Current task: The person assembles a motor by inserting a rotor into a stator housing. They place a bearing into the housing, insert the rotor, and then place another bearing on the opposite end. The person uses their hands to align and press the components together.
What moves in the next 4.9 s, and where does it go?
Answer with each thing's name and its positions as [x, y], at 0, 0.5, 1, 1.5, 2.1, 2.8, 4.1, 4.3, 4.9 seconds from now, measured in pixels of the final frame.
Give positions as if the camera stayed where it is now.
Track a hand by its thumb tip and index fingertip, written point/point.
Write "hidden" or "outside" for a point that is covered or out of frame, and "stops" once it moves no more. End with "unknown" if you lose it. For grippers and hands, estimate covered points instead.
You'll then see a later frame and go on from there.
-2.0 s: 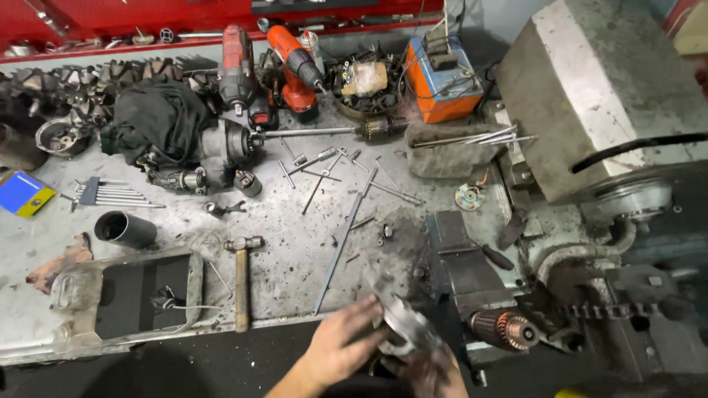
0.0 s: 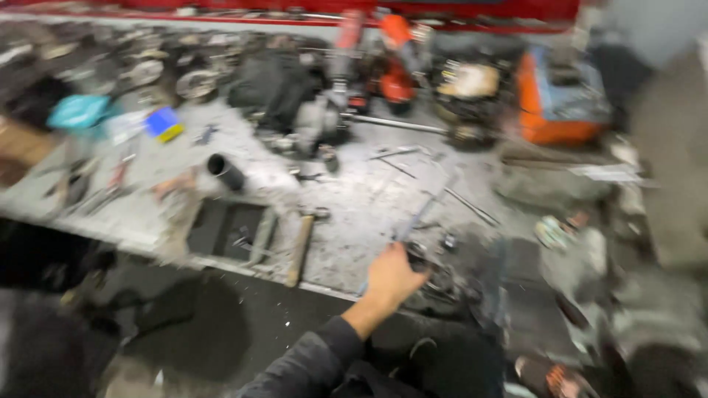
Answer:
cast aluminium motor end housing: [434, 276] [422, 267] [425, 270] stops
copper-wound rotor with bearing: [550, 378] [549, 381] [547, 384] [536, 383] [513, 324] [449, 311] [464, 352] [473, 364] [535, 397]
left hand: [431, 267]/[399, 251] [431, 262]/[396, 252] outside/[538, 347] outside/[544, 360] [530, 374]/[526, 334] [454, 308]/[460, 298] [456, 370]/[453, 321] [432, 279]/[425, 274] [428, 263]/[413, 276]

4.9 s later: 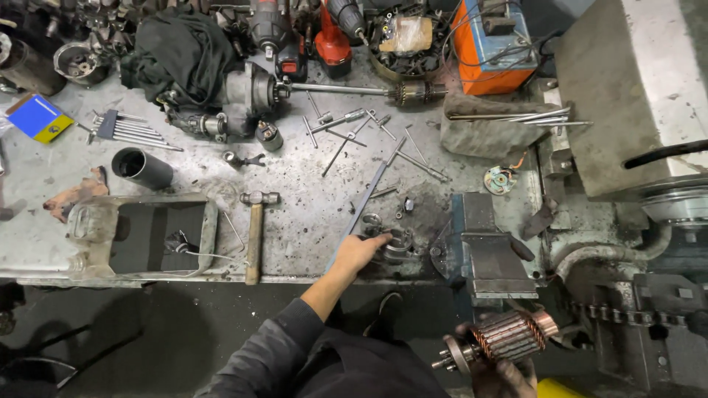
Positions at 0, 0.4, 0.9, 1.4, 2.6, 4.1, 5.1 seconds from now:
cast aluminium motor end housing: [391, 243] [406, 267] [386, 306] [382, 315] [369, 332] [366, 327] [370, 323]
copper-wound rotor with bearing: [503, 337] [515, 332] [491, 300] [407, 314] [377, 366] [428, 320] [392, 338]
left hand: [388, 236]/[374, 251] [394, 261]/[384, 247] [371, 284]/[380, 289] [363, 296]/[357, 276] [348, 305]/[362, 308] [342, 368]/[351, 302] [362, 374]/[370, 307]
right hand: [504, 360]/[502, 316] [506, 353]/[515, 308] [480, 324]/[494, 288] [392, 338]/[404, 305] [364, 394]/[373, 337] [432, 323]/[436, 302] [383, 342]/[403, 322]

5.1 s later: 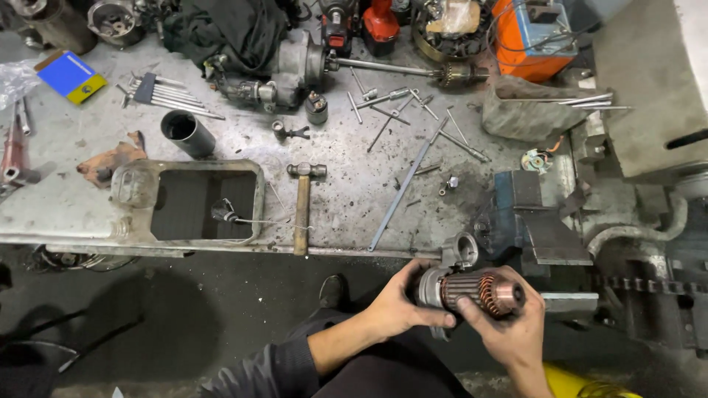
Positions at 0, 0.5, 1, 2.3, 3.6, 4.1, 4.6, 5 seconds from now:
cast aluminium motor end housing: [442, 283] [420, 266] [456, 233] [456, 228] hidden [433, 210] stops
copper-wound rotor with bearing: [473, 293] [623, 316] [660, 323] [569, 210] hidden hidden [570, 183] [570, 183]
small dark piece of sandpaper: hidden hidden hidden hidden hidden [113, 159] [69, 130] [435, 249]
left hand: [448, 325]/[443, 268] [431, 294]/[415, 249] [473, 261]/[433, 208] [475, 241]/[421, 208] [289, 190]/[298, 180] [116, 166]/[104, 169] [107, 151]/[95, 155] [447, 253]/[451, 229]
right hand: [466, 296]/[482, 279] [652, 346]/[657, 307] [700, 321]/[662, 301] [548, 188]/[575, 188] unknown

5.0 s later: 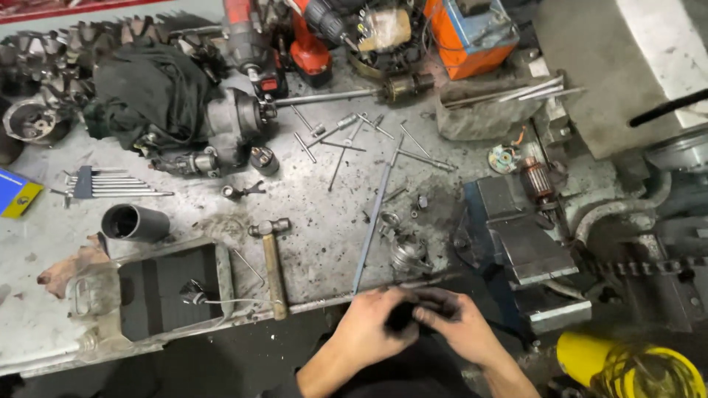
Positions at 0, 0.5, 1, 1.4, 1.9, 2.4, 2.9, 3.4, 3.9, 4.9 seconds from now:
cast aluminium motor end housing: [406, 252] [408, 244] [431, 269] [440, 357] [449, 366] [448, 373] [452, 378] [450, 381] [450, 381] [454, 377]
small dark piece of sandpaper: [403, 315] [482, 309] [511, 290] [479, 311] [453, 342] [450, 347] [455, 354] [452, 355] [454, 353] [463, 349]
left hand: [411, 328]/[411, 298] [407, 217]/[381, 204] [429, 241]/[412, 223] [445, 305]/[453, 305] [432, 287]/[457, 310] [431, 290]/[454, 316] [431, 292]/[456, 320] [430, 292]/[457, 327] [432, 294]/[455, 326] [434, 294]/[452, 313]
right hand: [415, 316]/[408, 296] [483, 315]/[472, 290] [540, 294]/[501, 278] [496, 313]/[485, 296] [465, 353]/[465, 336] [461, 352]/[460, 337] [461, 360]/[468, 344] [460, 365]/[459, 347] [465, 351]/[471, 342] [474, 356]/[477, 337]

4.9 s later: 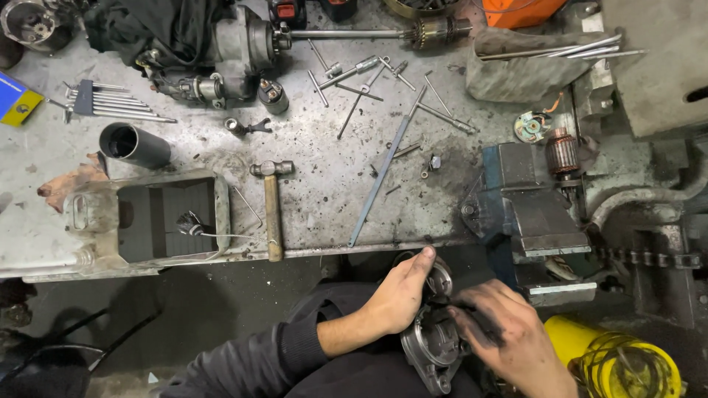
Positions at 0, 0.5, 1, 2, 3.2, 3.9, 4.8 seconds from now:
cast aluminium motor end housing: [434, 332] [432, 329] [429, 327] [429, 323] [447, 314] [447, 316] [470, 299]
small dark piece of sandpaper: [446, 306] [443, 294] [434, 293] [443, 287] [458, 281] [460, 281] [489, 280]
left hand: [426, 250]/[442, 272] [423, 246]/[443, 263] [421, 244]/[439, 273] [419, 236]/[440, 270] [451, 234]/[467, 254] [451, 240]/[470, 256] [481, 217]/[498, 241]
right hand: [456, 314]/[462, 297] [452, 315]/[445, 285] [441, 306]/[444, 289] [444, 299]/[460, 286] [464, 289]/[469, 278] [464, 288]/[470, 277] [495, 300]/[497, 283]

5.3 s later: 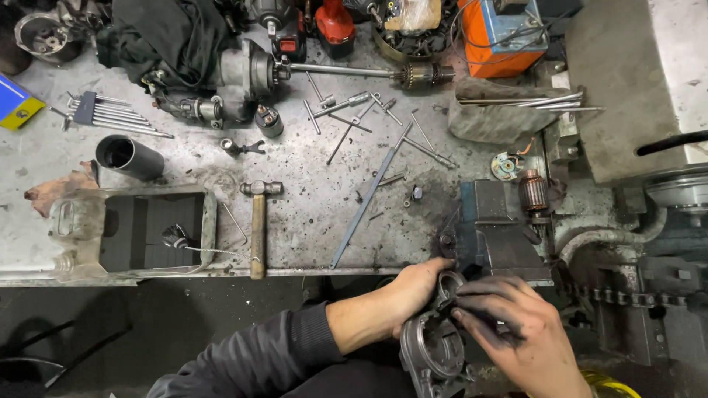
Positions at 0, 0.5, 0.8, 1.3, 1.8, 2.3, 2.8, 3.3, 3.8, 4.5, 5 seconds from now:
cast aluminium motor end housing: [435, 341] [433, 335] [433, 337] [432, 344] [423, 365] [422, 368] [423, 370] [423, 371] [422, 375] [422, 375] [426, 357]
small dark piece of sandpaper: [454, 306] [442, 304] [443, 308] [444, 311] [428, 323] [428, 328] [432, 330] [431, 331] [430, 340] [443, 335] [441, 334]
left hand: [449, 261]/[462, 283] [437, 251]/[454, 271] [437, 260]/[448, 255] [438, 257]/[455, 275] [431, 285]/[445, 310] [428, 289]/[445, 318] [433, 292]/[445, 321] [435, 294]/[445, 323] [437, 298]/[445, 329] [434, 295]/[452, 323] [432, 267]/[451, 293]
right hand: [462, 319]/[465, 298] [452, 324]/[450, 300] [452, 330]/[447, 306] [456, 329]/[448, 306] [435, 333]/[435, 316] [438, 339]/[441, 318] [442, 340]/[441, 322] [440, 342]/[434, 322] [442, 355]/[433, 332] [446, 349]/[455, 329] [447, 342]/[459, 328]

